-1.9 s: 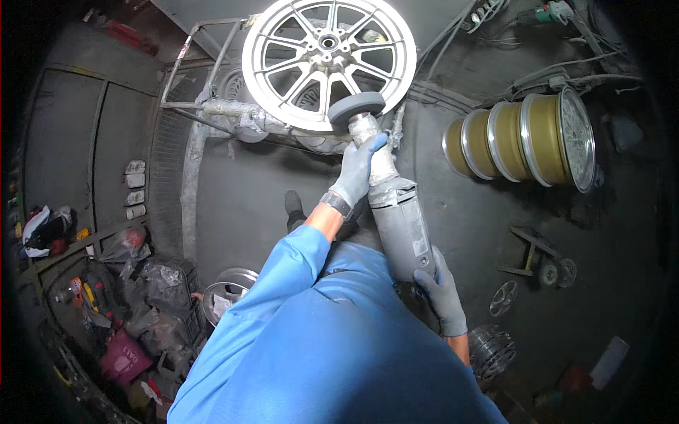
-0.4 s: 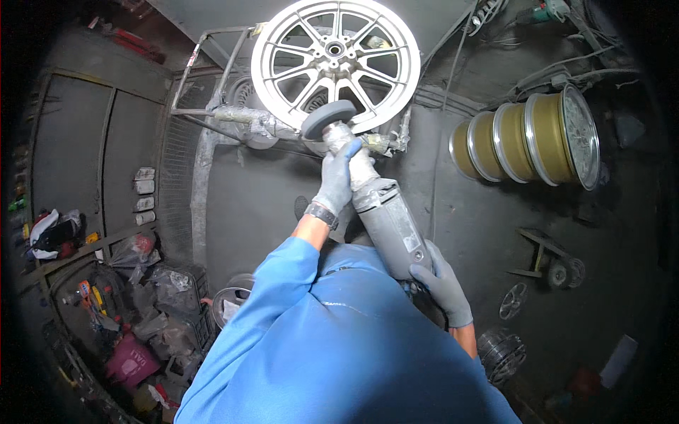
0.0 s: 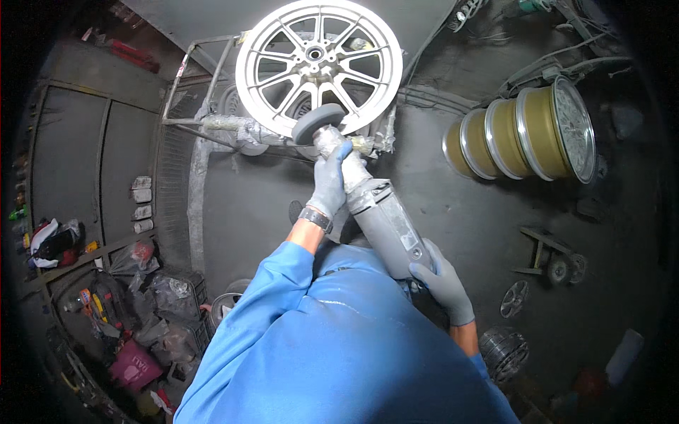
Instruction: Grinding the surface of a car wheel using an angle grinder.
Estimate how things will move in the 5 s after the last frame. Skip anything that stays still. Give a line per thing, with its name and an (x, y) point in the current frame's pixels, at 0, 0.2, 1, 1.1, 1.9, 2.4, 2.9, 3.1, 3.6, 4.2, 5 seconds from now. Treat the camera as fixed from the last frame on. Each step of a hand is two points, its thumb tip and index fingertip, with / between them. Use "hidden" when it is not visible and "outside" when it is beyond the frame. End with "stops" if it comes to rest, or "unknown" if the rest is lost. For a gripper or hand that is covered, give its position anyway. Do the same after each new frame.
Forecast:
large gray grinder with abrasive wheel: (373, 205) (407, 202) (349, 212) (350, 210) (388, 216) (344, 220) (353, 225) (334, 223) (348, 221) (335, 214) (294, 203)
left hand: (348, 144)/(351, 144) (385, 138)/(387, 141) (325, 149)/(328, 150) (326, 150)/(328, 149) (371, 152)/(370, 151) (324, 157)/(326, 158) (352, 158)/(350, 155) (328, 155)/(329, 154) (346, 155)/(347, 155) (339, 146)/(345, 147) (296, 134)/(304, 139)
right hand: (412, 266)/(416, 242) (435, 266)/(439, 242) (386, 269)/(392, 247) (388, 266)/(393, 246) (414, 272)/(417, 250) (374, 271)/(376, 254) (368, 287)/(373, 269) (352, 282)/(357, 266) (363, 287)/(369, 272) (340, 294)/(351, 272) (302, 290)/(325, 263)

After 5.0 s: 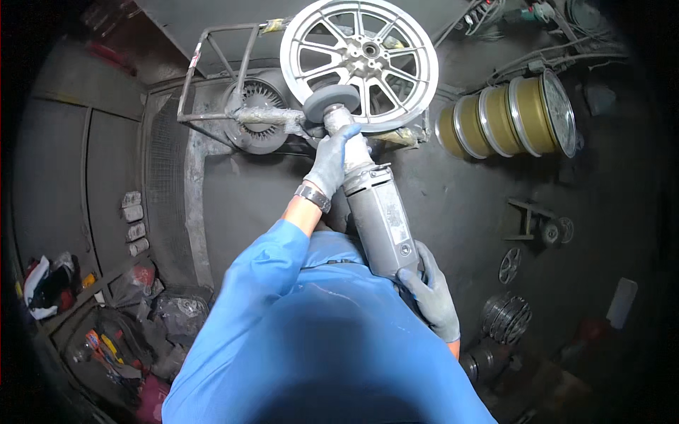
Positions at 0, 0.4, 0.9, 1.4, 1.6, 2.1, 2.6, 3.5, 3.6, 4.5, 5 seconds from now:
large gray grinder with abrasive wheel: (372, 194) (404, 207) (391, 206) (366, 196) (375, 197) (447, 191) (434, 192) (459, 182) (447, 184) (457, 186) (438, 188)
left hand: (359, 127)/(362, 131) (405, 144)/(404, 146) (387, 138)/(388, 140) (349, 128)/(354, 131) (359, 130)/(363, 134) (429, 130)/(429, 132) (410, 135)/(412, 134) (431, 125)/(430, 127) (418, 131)/(418, 132) (437, 134)/(430, 135) (411, 146)/(398, 135)
right hand: (403, 274)/(409, 246) (414, 286)/(421, 260) (408, 283)/(414, 259) (397, 271)/(402, 244) (407, 272)/(409, 245) (474, 252)/(474, 227) (470, 251)/(469, 225) (494, 230)/(491, 206) (488, 231)/(482, 208) (486, 229)/(478, 213) (479, 225)/(469, 208)

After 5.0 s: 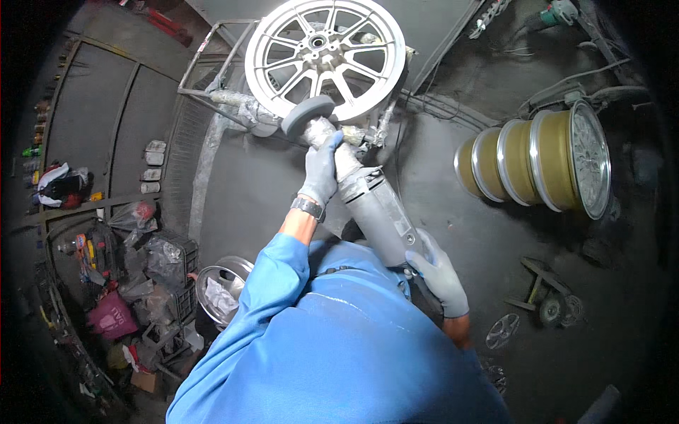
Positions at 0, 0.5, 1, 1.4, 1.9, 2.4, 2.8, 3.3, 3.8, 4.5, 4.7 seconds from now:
large gray grinder with abrasive wheel: (367, 196) (404, 180) (416, 169) (420, 164) (420, 163) (393, 182) (432, 170) (393, 182) (432, 176) (396, 182) (412, 175)
left hand: (346, 143)/(341, 131) (380, 117)/(384, 120) (387, 108)/(391, 112) (391, 105)/(395, 109) (389, 105)/(394, 110) (359, 122)/(363, 125) (403, 108)/(403, 111) (359, 126)/(358, 125) (404, 116)/(401, 119) (371, 123)/(372, 125) (392, 114)/(390, 117)
right hand: (409, 255)/(410, 234) (442, 264)/(447, 231) (462, 251)/(469, 217) (469, 245)/(476, 212) (468, 243)/(476, 210) (450, 252)/(454, 221) (471, 246)/(476, 214) (451, 247)/(451, 219) (468, 244)/(469, 218) (440, 251)/(442, 226) (446, 250)/(448, 224)

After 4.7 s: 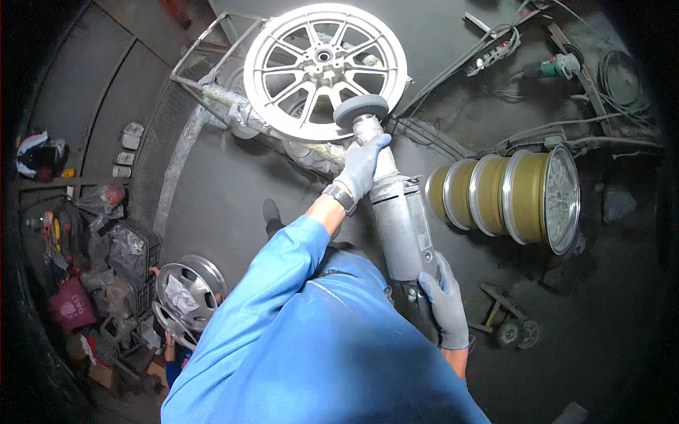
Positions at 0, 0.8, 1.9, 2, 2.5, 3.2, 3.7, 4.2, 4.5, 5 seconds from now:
large gray grinder with abrasive wheel: (396, 202) (428, 182) (266, 192) (256, 192) (229, 192) (233, 178) (226, 176) (211, 176) (233, 179) (316, 211)
left hand: (383, 139)/(380, 141) (414, 118)/(411, 120) (251, 133)/(257, 128) (233, 133)/(239, 130) (187, 151)/(192, 147) (185, 149)/(188, 147) (181, 145)/(184, 143) (176, 135)/(181, 132) (206, 132)/(212, 124) (310, 169)/(318, 151)
right hand: (421, 277)/(424, 253) (455, 250)/(453, 231) (301, 253)/(319, 238) (296, 244)/(313, 232) (280, 202)/(288, 214) (397, 65)/(413, 72) (400, 88)/(407, 97) (293, 173)/(299, 181) (271, 197)/(277, 203) (335, 263)/(337, 258)

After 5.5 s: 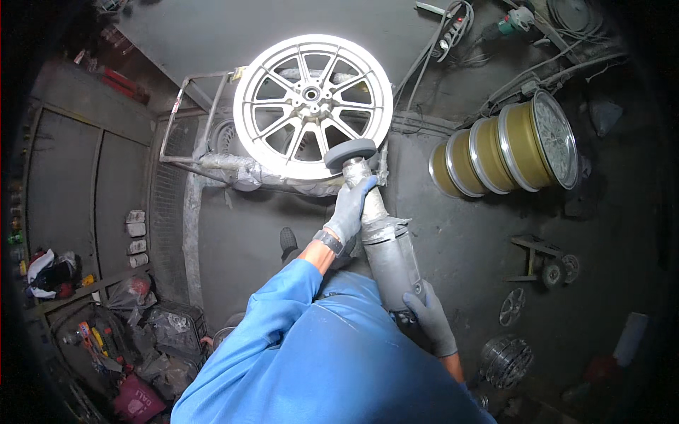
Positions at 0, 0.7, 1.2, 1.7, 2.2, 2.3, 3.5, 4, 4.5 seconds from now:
large gray grinder with abrasive wheel: (386, 241) (351, 242) (381, 240) (319, 240) (281, 221) (262, 202) (200, 123) (192, 105) (191, 108)
left hand: (373, 180)/(374, 178) (328, 181)/(330, 178) (364, 178)/(365, 177) (253, 192)/(268, 190) (212, 188)/(227, 184) (203, 168)/(217, 164) (198, 92)/(207, 94) (185, 131)/(186, 124) (233, 144)/(234, 141)
right hand: (407, 296)/(408, 285) (383, 294)/(387, 278) (406, 297)/(408, 281) (401, 290)/(391, 255) (371, 264)/(363, 246) (348, 254)/(343, 236) (187, 188)/(203, 185) (298, 157)/(307, 149) (357, 138)/(374, 118)

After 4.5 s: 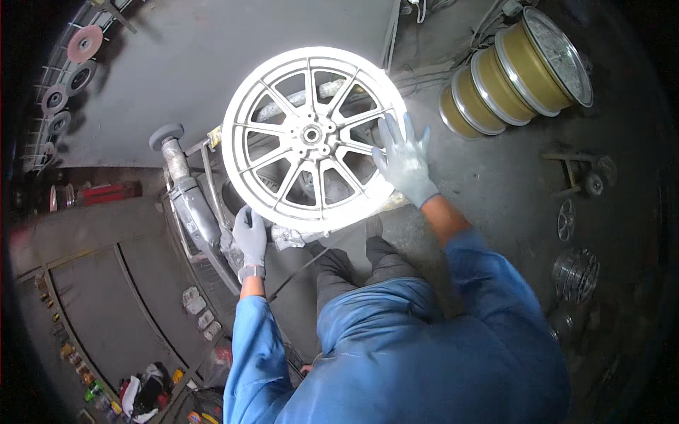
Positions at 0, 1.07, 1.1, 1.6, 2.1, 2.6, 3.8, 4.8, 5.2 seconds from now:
left hand: (254, 210)/(252, 205) (268, 214)/(259, 211) (267, 214)/(258, 211) (269, 207)/(261, 207) (269, 206)/(263, 210) (267, 207)/(265, 211) (270, 206)/(265, 212) (267, 195)/(264, 197) (271, 210)/(267, 208)
right hand: (379, 150)/(387, 120) (336, 152)/(343, 121) (337, 152)/(343, 121) (371, 143)/(381, 113) (374, 96)/(372, 70) (379, 90)/(368, 69) (336, 90)/(325, 73) (423, 279)/(426, 278) (473, 204)/(463, 201)

